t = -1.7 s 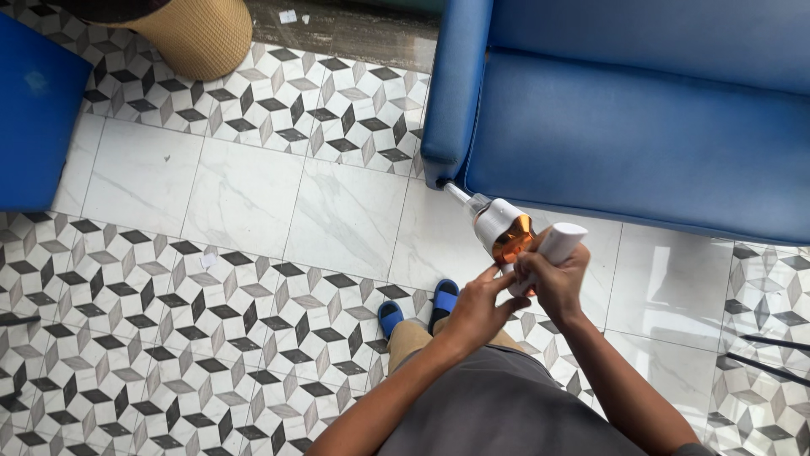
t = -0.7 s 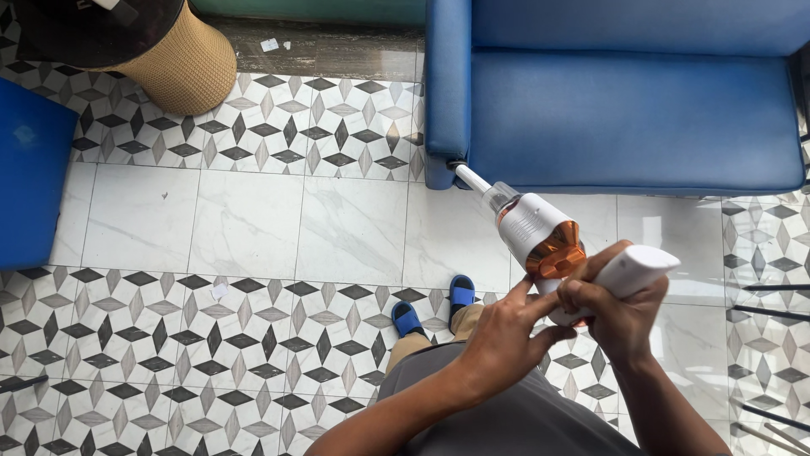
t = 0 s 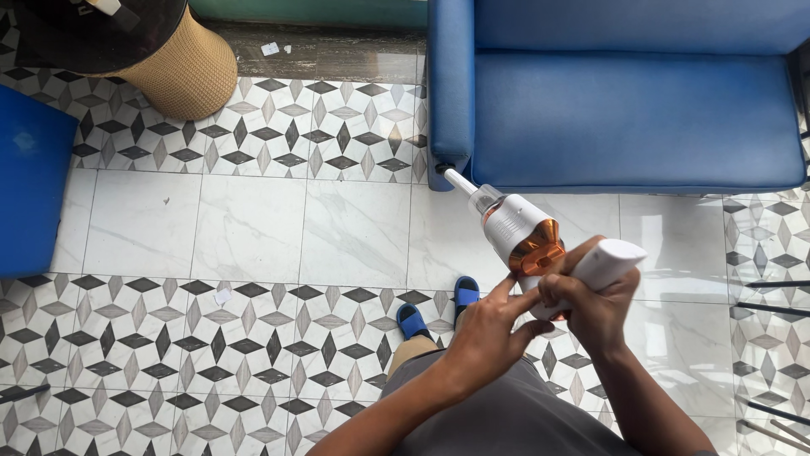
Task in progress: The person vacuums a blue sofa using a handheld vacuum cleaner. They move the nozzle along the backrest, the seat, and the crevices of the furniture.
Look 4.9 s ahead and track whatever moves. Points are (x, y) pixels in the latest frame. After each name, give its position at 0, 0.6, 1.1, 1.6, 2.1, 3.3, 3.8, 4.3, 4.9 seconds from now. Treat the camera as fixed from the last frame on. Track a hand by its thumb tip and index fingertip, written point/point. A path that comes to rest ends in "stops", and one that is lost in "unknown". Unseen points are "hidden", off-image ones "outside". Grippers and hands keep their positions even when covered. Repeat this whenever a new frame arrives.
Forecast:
white and copper handheld vacuum cleaner: (520, 231) (493, 223) (477, 208) (480, 218) (523, 226) (526, 209) (499, 193) (515, 190) (531, 196)
left hand: (546, 329)/(551, 287) (517, 305)/(516, 272) (507, 281)/(501, 256) (511, 291)/(505, 266) (544, 329)/(542, 287) (549, 276)/(546, 252) (519, 238)/(509, 220) (543, 247)/(535, 225) (571, 264)/(556, 236)
right hand: (556, 274)/(567, 273) (513, 256)/(519, 259) (497, 239)/(502, 242) (498, 241)/(502, 243) (559, 277)/(571, 281) (541, 237)/(546, 240) (506, 203)/(509, 202) (537, 208)/(539, 208) (563, 220)/(570, 219)

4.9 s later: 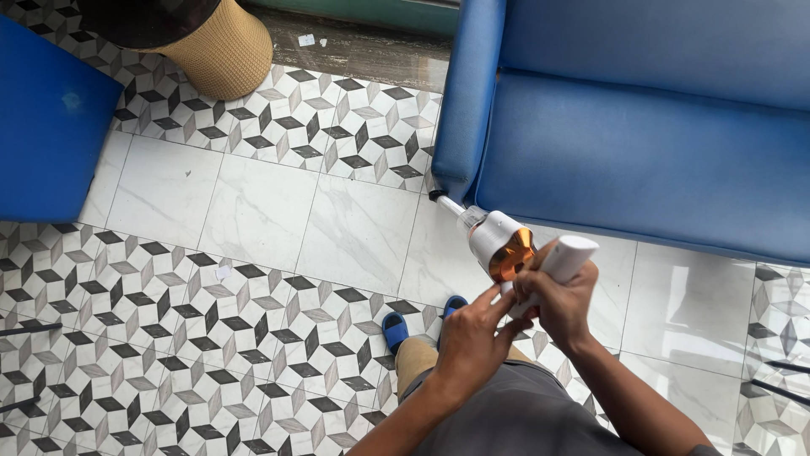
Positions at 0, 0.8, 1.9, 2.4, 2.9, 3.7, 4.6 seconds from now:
white and copper handheld vacuum cleaner: (500, 243) (493, 303) (479, 291) (486, 299) (466, 283) (459, 244) (471, 250)
left hand: (528, 324)/(520, 290) (432, 277)/(457, 280) (429, 266)/(443, 280) (486, 324)/(483, 332) (466, 333)/(471, 314) (456, 270)/(461, 257) (456, 271)/(462, 258)
right hand: (528, 276)/(534, 276) (568, 310)/(574, 307) (513, 321)/(513, 296) (529, 319)/(530, 322) (499, 316)/(491, 315) (452, 276)/(444, 273) (461, 278)/(458, 275)

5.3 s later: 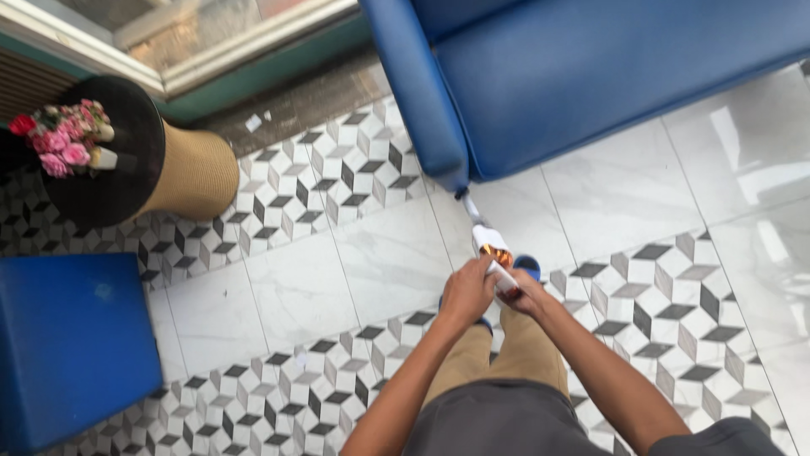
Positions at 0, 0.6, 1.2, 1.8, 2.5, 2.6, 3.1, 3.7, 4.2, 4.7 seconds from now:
white and copper handheld vacuum cleaner: (491, 244) (468, 231) (486, 259) (472, 266) (552, 255) (566, 257) (627, 244) (705, 222) (790, 162) outside
left hand: (494, 276)/(493, 258) (497, 272)/(493, 246) (518, 318)/(514, 292) (510, 328)/(508, 299) (566, 453)/(557, 362) (580, 438)/(563, 361) (657, 384)/(634, 328) (704, 283)/(691, 266) (729, 218)/(709, 209) (796, 107)/(765, 109)
right hand: (497, 273)/(491, 273) (491, 256)/(480, 260) (513, 291)/(500, 293) (505, 291)/(491, 294) (586, 310)/(587, 263) (594, 305)/(601, 257) (648, 274)/(648, 238) (732, 243)/(723, 221) outside/(801, 168) outside

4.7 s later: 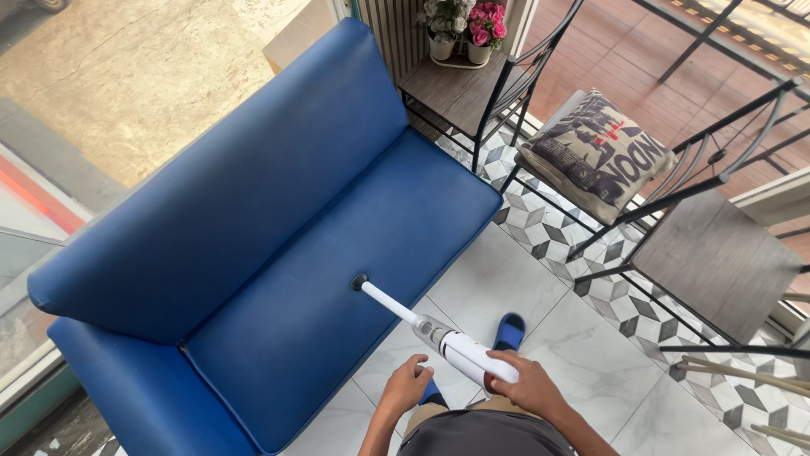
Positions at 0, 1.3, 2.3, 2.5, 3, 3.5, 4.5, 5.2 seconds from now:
white and copper handheld vacuum cleaner: (467, 356) (527, 119) (518, 82) (515, 85) (530, 94) (512, 77) (528, 92) (530, 81)
left hand: (430, 368)/(425, 359) (548, 179)/(550, 190) (582, 111)/(578, 121) (581, 111)/(573, 119) (608, 136)/(598, 139) (566, 129)/(559, 139) (607, 131)/(594, 132) (603, 101)/(584, 102)
right hand: (492, 384)/(489, 355) (572, 126)/(562, 116) (556, 90)/(537, 85) (555, 89)/(535, 84) (580, 94)/(553, 88) (552, 79)/(532, 72) (573, 93)/(549, 87) (562, 79)/(544, 77)

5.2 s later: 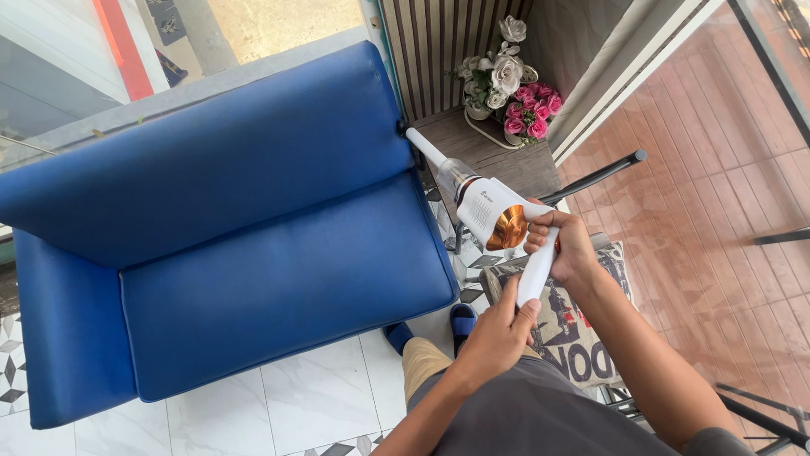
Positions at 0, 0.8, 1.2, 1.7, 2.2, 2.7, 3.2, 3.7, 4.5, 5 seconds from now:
white and copper handheld vacuum cleaner: (492, 212) (511, 223) (490, 217) (428, 189) (436, 215) (428, 222) (428, 222) (437, 206) (426, 212) (402, 223)
left hand: (533, 301)/(528, 277) (513, 317)/(518, 311) (498, 338)/(497, 330) (466, 371)/(470, 356) (414, 383)/(426, 372) (420, 376)/(430, 362) (417, 370)/(426, 357) (419, 366)/(428, 354) (414, 366)/(423, 353) (407, 370)/(417, 358)
right hand: (540, 219)/(528, 200) (539, 270)/(533, 221) (525, 274)/(519, 223) (441, 230)/(444, 186) (443, 254)/(454, 217) (434, 262)/(456, 225) (436, 265)/(450, 230) (466, 257)/(470, 215) (455, 266)/(458, 221) (423, 273)/(425, 229)

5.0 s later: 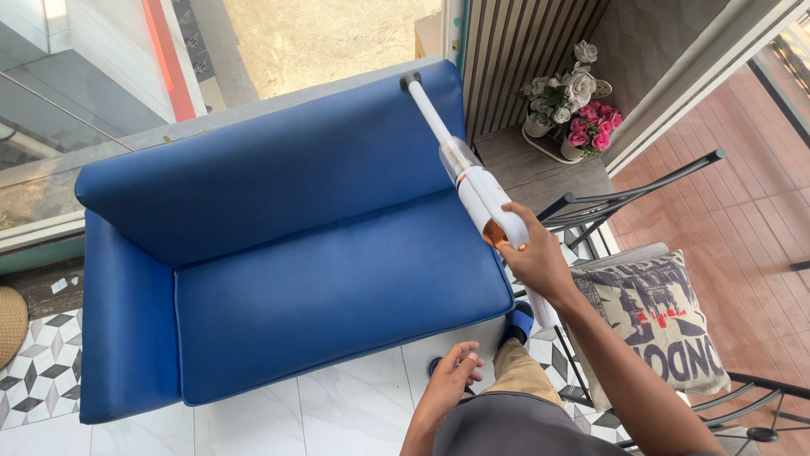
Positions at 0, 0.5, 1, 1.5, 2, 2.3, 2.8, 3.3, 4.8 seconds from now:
white and copper handheld vacuum cleaner: (483, 200) (457, 182) (494, 216) (485, 185) (523, 196) (508, 172) (529, 161) (550, 196) (499, 179)
left hand: (472, 354)/(478, 345) (467, 354)/(473, 344) (465, 348)/(471, 340) (472, 339)/(478, 329) (467, 343)/(473, 336) (494, 327)/(500, 320) (518, 313)/(522, 308) (503, 324)/(507, 318) (496, 329)/(499, 323)
right hand: (504, 247)/(505, 207) (469, 221)/(470, 182) (518, 260)/(525, 228) (498, 225)/(507, 193) (547, 236)/(556, 207) (525, 208)/(534, 178) (551, 197)/(558, 167) (572, 243)/(576, 207) (529, 224)/(524, 186)

